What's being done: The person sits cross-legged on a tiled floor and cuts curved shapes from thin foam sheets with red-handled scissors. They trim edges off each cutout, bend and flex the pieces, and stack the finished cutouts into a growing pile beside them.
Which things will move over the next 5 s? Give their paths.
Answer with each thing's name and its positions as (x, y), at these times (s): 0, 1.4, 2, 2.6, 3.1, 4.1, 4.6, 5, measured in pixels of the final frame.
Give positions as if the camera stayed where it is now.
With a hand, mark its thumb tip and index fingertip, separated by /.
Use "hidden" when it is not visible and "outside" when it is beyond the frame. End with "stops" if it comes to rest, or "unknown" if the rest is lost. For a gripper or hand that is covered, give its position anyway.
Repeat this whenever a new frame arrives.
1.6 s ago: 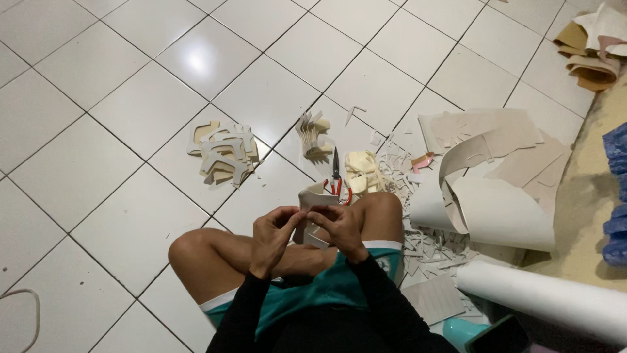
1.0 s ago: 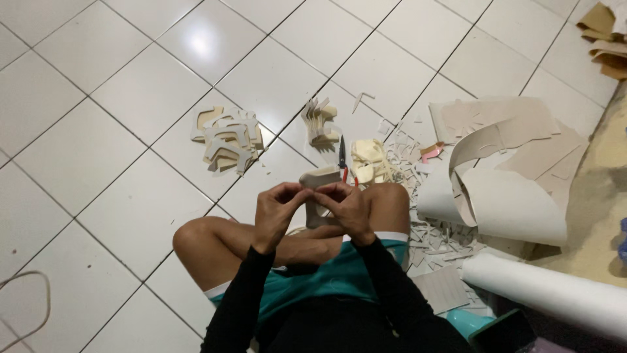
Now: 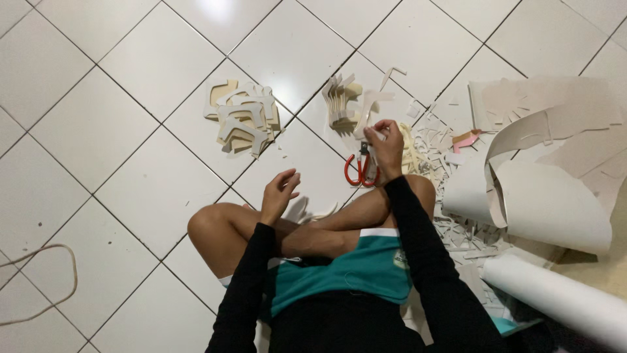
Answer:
cream and grey foam cutout: (242, 120) (294, 181) (328, 203) (343, 216) (322, 168) (307, 196) (317, 185) (326, 191)
left hand: (296, 178)/(295, 171) (297, 162)/(297, 146) (313, 184)/(318, 180) (311, 196)/(324, 193) (301, 197)/(277, 176) (312, 173)/(318, 179) (311, 182)/(308, 175) (317, 175)/(320, 173)
right hand: (367, 128)/(375, 127) (314, 192)/(320, 176) (327, 180)/(323, 180) (338, 178)/(319, 186) (349, 165)/(350, 154) (327, 185)/(316, 179) (318, 186)/(315, 175) (323, 213)/(323, 209)

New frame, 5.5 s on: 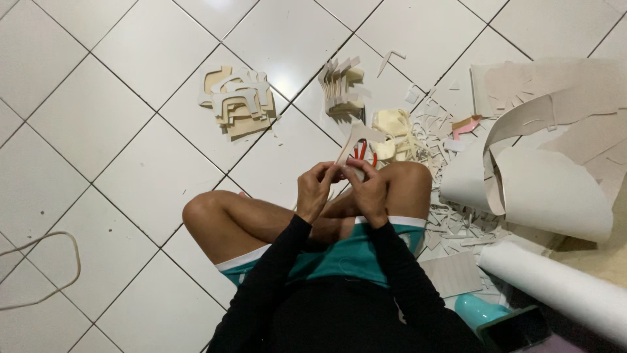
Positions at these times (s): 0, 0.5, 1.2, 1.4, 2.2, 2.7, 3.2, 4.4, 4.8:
cream and grey foam cutout: (353, 147) (369, 83) hidden hidden hidden hidden hidden hidden hidden
cream and grey foam cutout: (236, 101) (236, 101) (244, 95) (293, 169) (327, 199) (292, 158) (279, 187) (288, 173) (327, 151)
left hand: (336, 166)/(338, 163) (282, 146)/(284, 143) (249, 108)/(259, 94) (290, 160)/(284, 141) (300, 180)/(310, 173) (277, 181)/(250, 165) (282, 163)/(288, 169) (273, 160)/(281, 148) (317, 175)/(321, 171)
right hand: (345, 169)/(347, 162) (361, 95)/(363, 89) (353, 153)/(355, 154) (317, 174)/(322, 160) (313, 159)/(306, 166) (321, 147)/(316, 139) (304, 174)/(295, 164) (299, 181)/(302, 184) (329, 171)/(329, 169)

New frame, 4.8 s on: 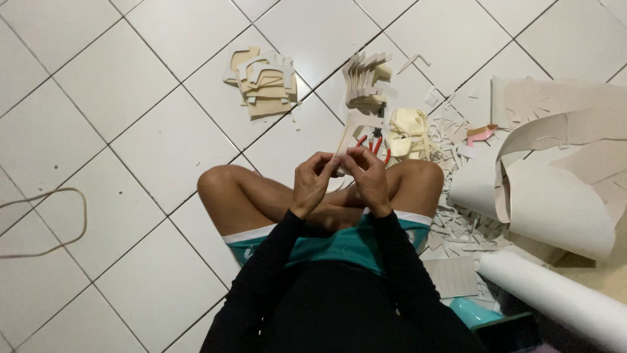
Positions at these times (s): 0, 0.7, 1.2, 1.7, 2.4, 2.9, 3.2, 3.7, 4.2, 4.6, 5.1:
cream and grey foam cutout: (351, 135) (396, 78) hidden hidden hidden hidden hidden hidden hidden hidden hidden
cream and grey foam cutout: (269, 75) (269, 75) (262, 75) (311, 127) (389, 204) (376, 152) (335, 169) (322, 178) (333, 163) (327, 154) (343, 131)
left hand: (337, 159)/(340, 157) (300, 157)/(302, 155) (282, 72)/(283, 57) (310, 122)/(313, 108) (372, 185)/(382, 190) (336, 163)/(339, 150) (339, 172)/(327, 148) (326, 155)/(327, 160) (321, 157)/(319, 144) (299, 147)/(310, 134) (327, 163)/(332, 155)
right hand: (347, 159)/(346, 157) (390, 90)/(394, 88) (398, 109)/(394, 113) (330, 154)/(340, 136) (392, 172)/(382, 175) (387, 161)/(386, 153) (336, 168)/(340, 161) (338, 170)/(329, 163) (329, 165)/(329, 154) (324, 173)/(325, 170) (339, 166)/(340, 153)

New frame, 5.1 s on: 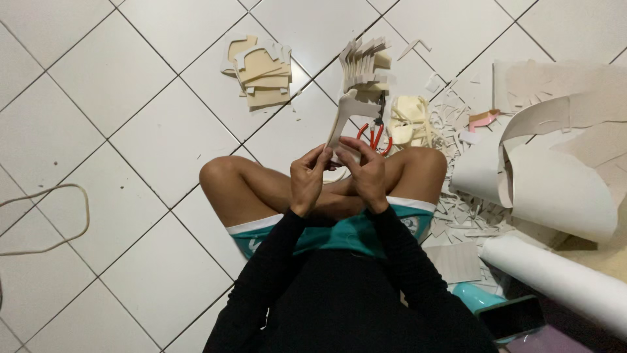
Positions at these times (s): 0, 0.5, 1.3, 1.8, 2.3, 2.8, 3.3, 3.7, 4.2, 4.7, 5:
cream and grey foam cutout: (345, 118) (415, 63) hidden hidden hidden hidden hidden hidden hidden hidden hidden
cream foam square with grey trim: (261, 67) (261, 67) (263, 67) (302, 95) (324, 137) (333, 159) (303, 120) (308, 155) (314, 152) (321, 142) (345, 124)
left hand: (329, 151)/(334, 143) (322, 162)/(323, 156) (258, 61)/(256, 46) (286, 90)/(283, 59) (307, 136)/(307, 132) (310, 147)/(324, 142) (298, 146)/(267, 130) (312, 126)/(309, 131) (312, 126)/(298, 121) (307, 128)/(312, 123) (319, 150)/(323, 145)
right hand: (341, 153)/(342, 141) (407, 85)/(409, 80) (391, 124)/(387, 128) (333, 139)/(340, 124) (318, 139)/(319, 134) (327, 130)/(321, 137) (339, 124)/(336, 113) (329, 146)/(323, 133) (333, 148)/(323, 146) (311, 173)/(317, 165) (331, 147)/(333, 147)

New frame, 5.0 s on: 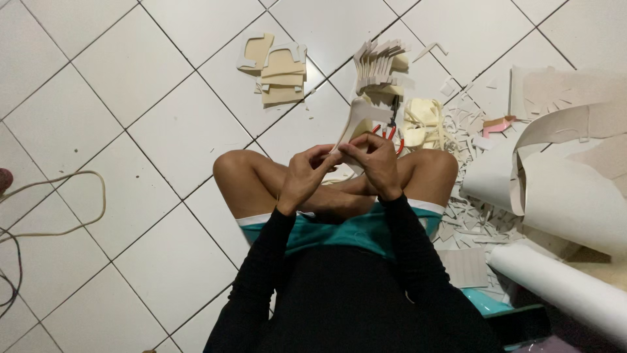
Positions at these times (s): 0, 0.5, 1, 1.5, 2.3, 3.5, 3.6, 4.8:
cream foam square with grey trim: (361, 125) (380, 127) (422, 71) (402, 72) stops
cream foam square with grey trim: (255, 53) (255, 53) (255, 53) (255, 53) (249, 66) (346, 149) (346, 146) (309, 137)
left hand: (333, 150)/(336, 145) (355, 152)/(354, 146) (342, 164)/(343, 161) (309, 112)/(306, 106) (235, 68)/(224, 60) (324, 141)/(330, 134) (326, 143)/(335, 142) (320, 111)/(322, 109)
right hand: (345, 147)/(346, 147) (373, 147)/(377, 142) (407, 93)/(407, 90) (414, 95)/(412, 95) (361, 155)/(363, 152) (337, 131)/(337, 130) (340, 128)/(338, 133) (345, 124)/(341, 116)

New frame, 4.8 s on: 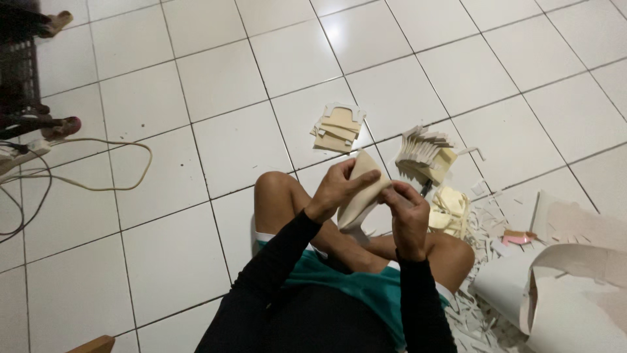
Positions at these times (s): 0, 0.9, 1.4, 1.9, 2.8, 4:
cream foam square with grey trim: (362, 189) (392, 185) (388, 183) (409, 190) (441, 172) (448, 167)
cream foam square with grey trim: (342, 118) (342, 118) (342, 118) (342, 118) (342, 118) (387, 171)
left hand: (376, 172)/(374, 171) (381, 182)/(382, 173) (361, 169)/(371, 164) (384, 199)/(383, 193) (348, 204)/(347, 196) (373, 163)/(371, 159)
right hand: (390, 191)/(387, 183) (386, 188)/(383, 180) (381, 197)/(380, 195) (394, 215)/(393, 207) (434, 176)/(431, 173) (378, 167)/(396, 156)

